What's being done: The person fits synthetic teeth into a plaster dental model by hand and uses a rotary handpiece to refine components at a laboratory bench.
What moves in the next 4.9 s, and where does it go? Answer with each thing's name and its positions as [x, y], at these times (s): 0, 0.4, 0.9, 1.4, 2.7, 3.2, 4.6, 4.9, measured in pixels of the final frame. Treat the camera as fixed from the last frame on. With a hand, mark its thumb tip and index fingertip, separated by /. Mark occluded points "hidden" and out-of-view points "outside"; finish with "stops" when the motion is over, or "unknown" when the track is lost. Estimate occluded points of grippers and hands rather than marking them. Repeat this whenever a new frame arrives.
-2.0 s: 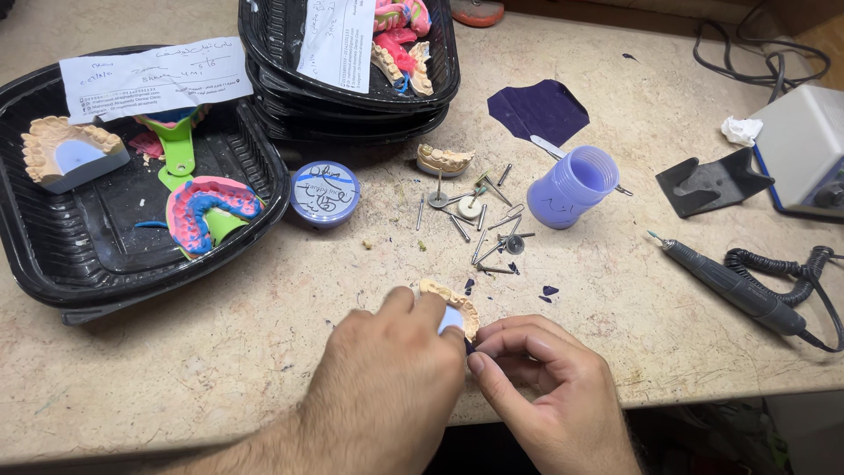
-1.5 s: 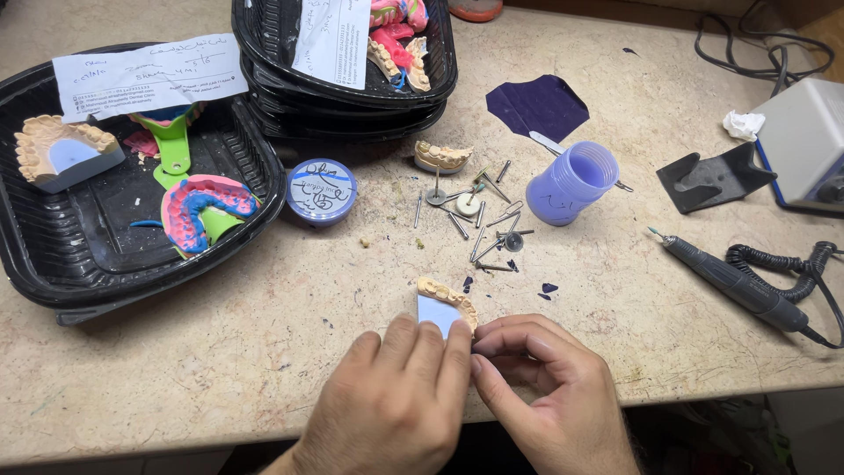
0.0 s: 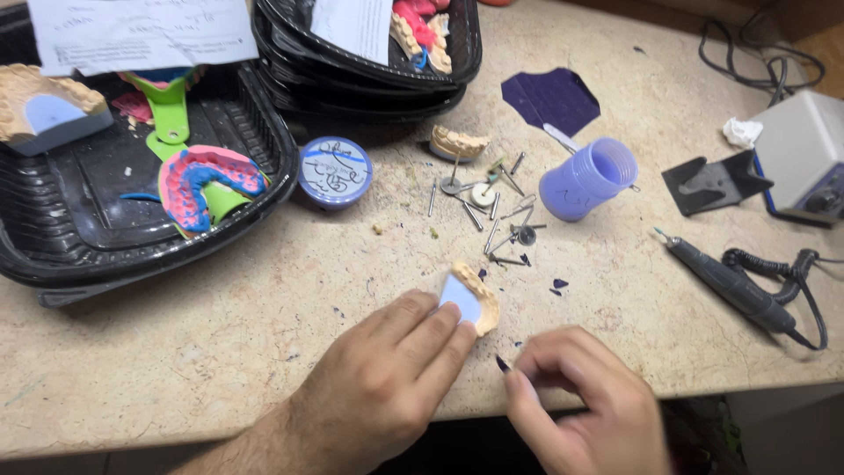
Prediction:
small strip of dark articulating paper: [502, 364] [478, 411] [454, 337] stops
left hand: [448, 372]/[470, 317] [466, 427]/[466, 397] [436, 359]/[432, 342] [431, 359]/[425, 345] [445, 354]/[434, 344] stops
right hand: [509, 376]/[519, 374] [517, 424]/[494, 396] [468, 355]/[466, 327] [465, 350]/[463, 327] [470, 363]/[478, 336] [461, 355]/[469, 332] [462, 367]/[465, 337] [461, 366]/[465, 335]

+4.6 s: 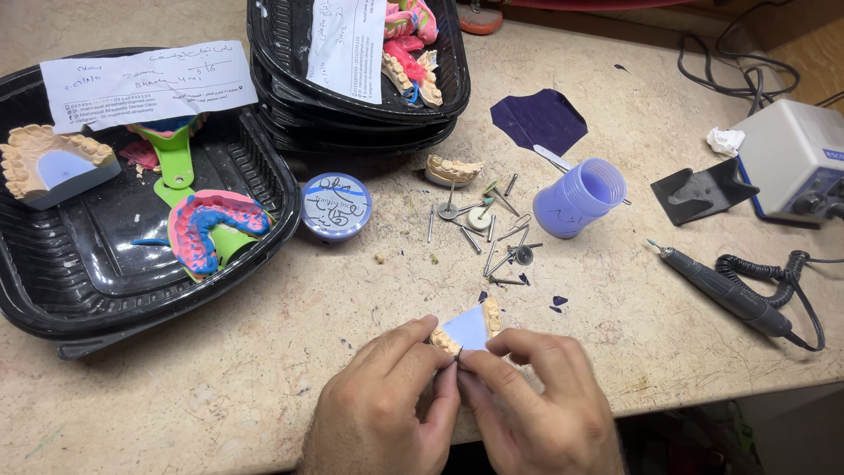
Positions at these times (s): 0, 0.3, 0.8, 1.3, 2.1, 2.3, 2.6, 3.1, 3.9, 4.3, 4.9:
small strip of dark articulating paper: [458, 355] [458, 354] [455, 358] [458, 353] [457, 354] [457, 353] [421, 336] [363, 309] [333, 300] stops
left hand: [449, 373]/[440, 357] [449, 373]/[439, 357] [451, 377]/[438, 356] [451, 371]/[440, 356] [452, 374]/[445, 356] [450, 373]/[444, 360] [454, 371]/[447, 356] [366, 323]/[343, 317] [422, 367]/[440, 328] [418, 368]/[439, 326] [428, 373]/[446, 330]
right hand: [470, 383]/[471, 353] [469, 382]/[471, 352] [464, 377]/[470, 349] [463, 370]/[472, 347] [466, 367]/[471, 350] [463, 366]/[471, 352] [462, 368]/[471, 350] [465, 382]/[473, 347] [463, 361]/[466, 348] [473, 362]/[474, 348] [475, 358]/[477, 337]

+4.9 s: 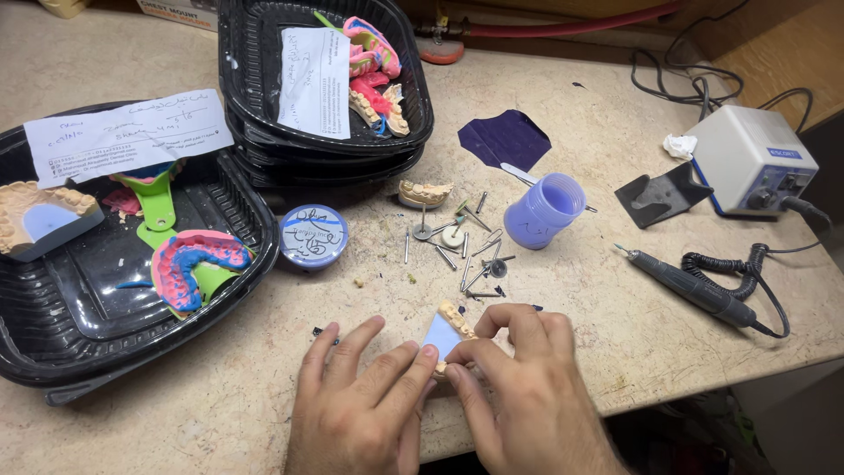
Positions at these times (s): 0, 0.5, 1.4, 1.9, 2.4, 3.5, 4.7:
dark gray rotary handpiece: [691, 286] [691, 286] [679, 278] [596, 239] [567, 264] [564, 275] [603, 277]
small synthetic tooth crown: hidden hidden [509, 246] [484, 239] [482, 260] [482, 267] [473, 259]
left hand: [415, 396]/[430, 352] [446, 379]/[444, 331] [507, 252]/[520, 241] [481, 244]/[495, 231] [476, 268]/[484, 247] [478, 276]/[484, 253] [470, 265]/[479, 253]
right hand: [459, 377]/[460, 357] [484, 352]/[480, 337] [656, 284]/[677, 265] [548, 250]/[557, 252] [479, 291]/[528, 269] [484, 295]/[527, 280] [511, 293]/[562, 275]

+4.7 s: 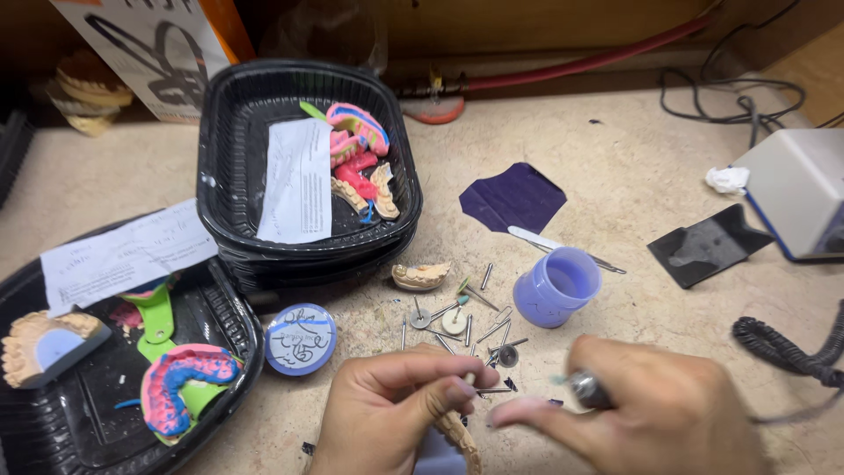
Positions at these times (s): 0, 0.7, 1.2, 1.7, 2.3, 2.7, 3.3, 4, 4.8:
plaster dental model with blue base: [446, 451] [446, 451] [446, 451] [451, 465] [456, 470] [456, 466] [457, 462] [459, 462] [464, 460]
dark gray rotary handpiece: [633, 397] [764, 384] [764, 408] stops
small synthetic tooth crown: [470, 379] hidden hidden hidden hidden outside hidden hidden hidden
left hand: [466, 389]/[478, 369] outside outside/[475, 473] outside/[409, 461] outside/[407, 464] outside/[406, 457] outside/[419, 454] outside/[417, 464] outside/[414, 461]
right hand: [518, 422]/[582, 390] [704, 370]/[737, 319] [526, 447]/[502, 421] outside outside outside outside outside outside

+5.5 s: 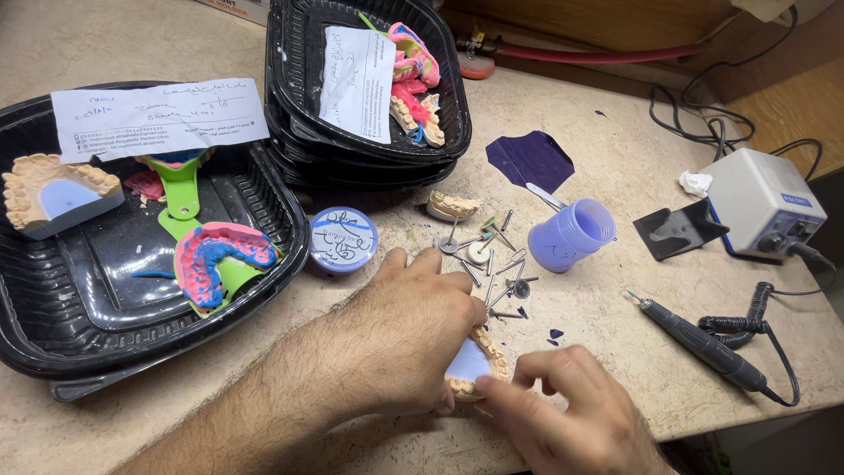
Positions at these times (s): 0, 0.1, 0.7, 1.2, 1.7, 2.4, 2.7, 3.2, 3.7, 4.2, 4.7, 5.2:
plaster dental model with blue base: [473, 363] [472, 363] [477, 361] [499, 352] [511, 286] [533, 325] [530, 305] [469, 352] [476, 351] [476, 351] [476, 351] [479, 357]
small strip of dark articulating paper: hidden hidden hidden hidden hidden [382, 341] [382, 341] [422, 354] [460, 366] [495, 376] [520, 371] [511, 369]
left hand: [446, 418]/[462, 337] [439, 419]/[463, 335] [455, 415]/[475, 335] [497, 388]/[487, 318] [552, 335]/[501, 251] [590, 359]/[560, 306] [573, 353]/[550, 275] [463, 414]/[496, 315] [360, 374]/[345, 369] [468, 381]/[463, 374] [465, 407]/[458, 380] [468, 403]/[463, 390]
right hand: [490, 417]/[484, 379] [493, 416]/[488, 380] [501, 411]/[495, 386] [518, 396]/[534, 345] [569, 329]/[558, 261] [576, 314]/[537, 285] [572, 317]/[552, 282] [609, 364]/[593, 316] [603, 382]/[597, 342] [552, 410]/[545, 381] [530, 386]/[513, 385] [525, 379]/[517, 365]

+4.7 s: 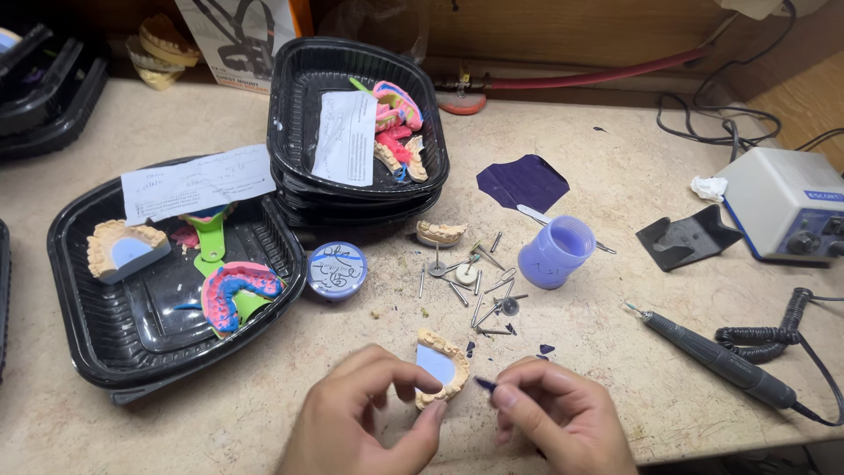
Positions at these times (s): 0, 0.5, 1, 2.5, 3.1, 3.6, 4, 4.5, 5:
small strip of dark articulating paper: [487, 385] [470, 383] [470, 384] [478, 385] [474, 384] [483, 392] [461, 392] stops
left hand: [433, 420]/[430, 395] [430, 415]/[428, 403] [437, 399]/[424, 393] [451, 423]/[446, 402] [422, 441]/[430, 397] [452, 397]/[449, 380] [445, 398]/[445, 383] [452, 410]/[453, 395] [452, 417]/[440, 406]
right hand: [500, 400]/[489, 400] [490, 393]/[483, 380] [487, 396]/[479, 377] [492, 393]/[486, 374] [491, 393]/[485, 370] [492, 403]/[492, 395] [470, 407]/[472, 399] stops

